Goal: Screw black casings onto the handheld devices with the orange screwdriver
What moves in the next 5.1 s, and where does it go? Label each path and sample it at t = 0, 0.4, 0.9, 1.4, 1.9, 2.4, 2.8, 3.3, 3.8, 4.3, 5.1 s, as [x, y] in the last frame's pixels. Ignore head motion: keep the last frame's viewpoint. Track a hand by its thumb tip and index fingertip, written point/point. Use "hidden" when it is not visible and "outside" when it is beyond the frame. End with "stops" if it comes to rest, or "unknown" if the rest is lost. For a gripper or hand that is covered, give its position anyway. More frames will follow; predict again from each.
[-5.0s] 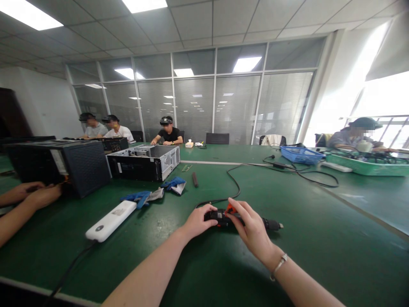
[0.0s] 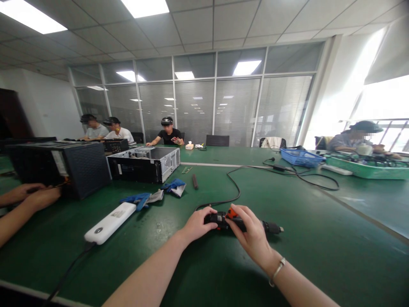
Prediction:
black plastic casing half: [224, 220] [223, 219] [224, 220] [232, 223] [235, 226] [234, 226] [235, 226] [234, 224] [230, 222] stops
orange and black screwdriver: [231, 213] [231, 212] [233, 211] [241, 206] [238, 202] [238, 201] [239, 200] [234, 200] [232, 197] stops
left hand: [217, 227]/[218, 214] [217, 227]/[218, 214] [219, 230]/[219, 214] [221, 235]/[219, 218] [225, 239]/[224, 222] [227, 238]/[225, 221] [227, 237]/[225, 220] [227, 232]/[225, 219] [225, 228]/[226, 218] stops
right hand: [233, 220]/[231, 205] [233, 221]/[232, 204] [234, 219]/[233, 202] [240, 215]/[247, 195] [238, 209]/[242, 190] [236, 208]/[239, 189] [236, 206]/[242, 187] [233, 203]/[233, 188] [232, 202]/[232, 184] [234, 202]/[234, 184] [233, 204]/[231, 186]

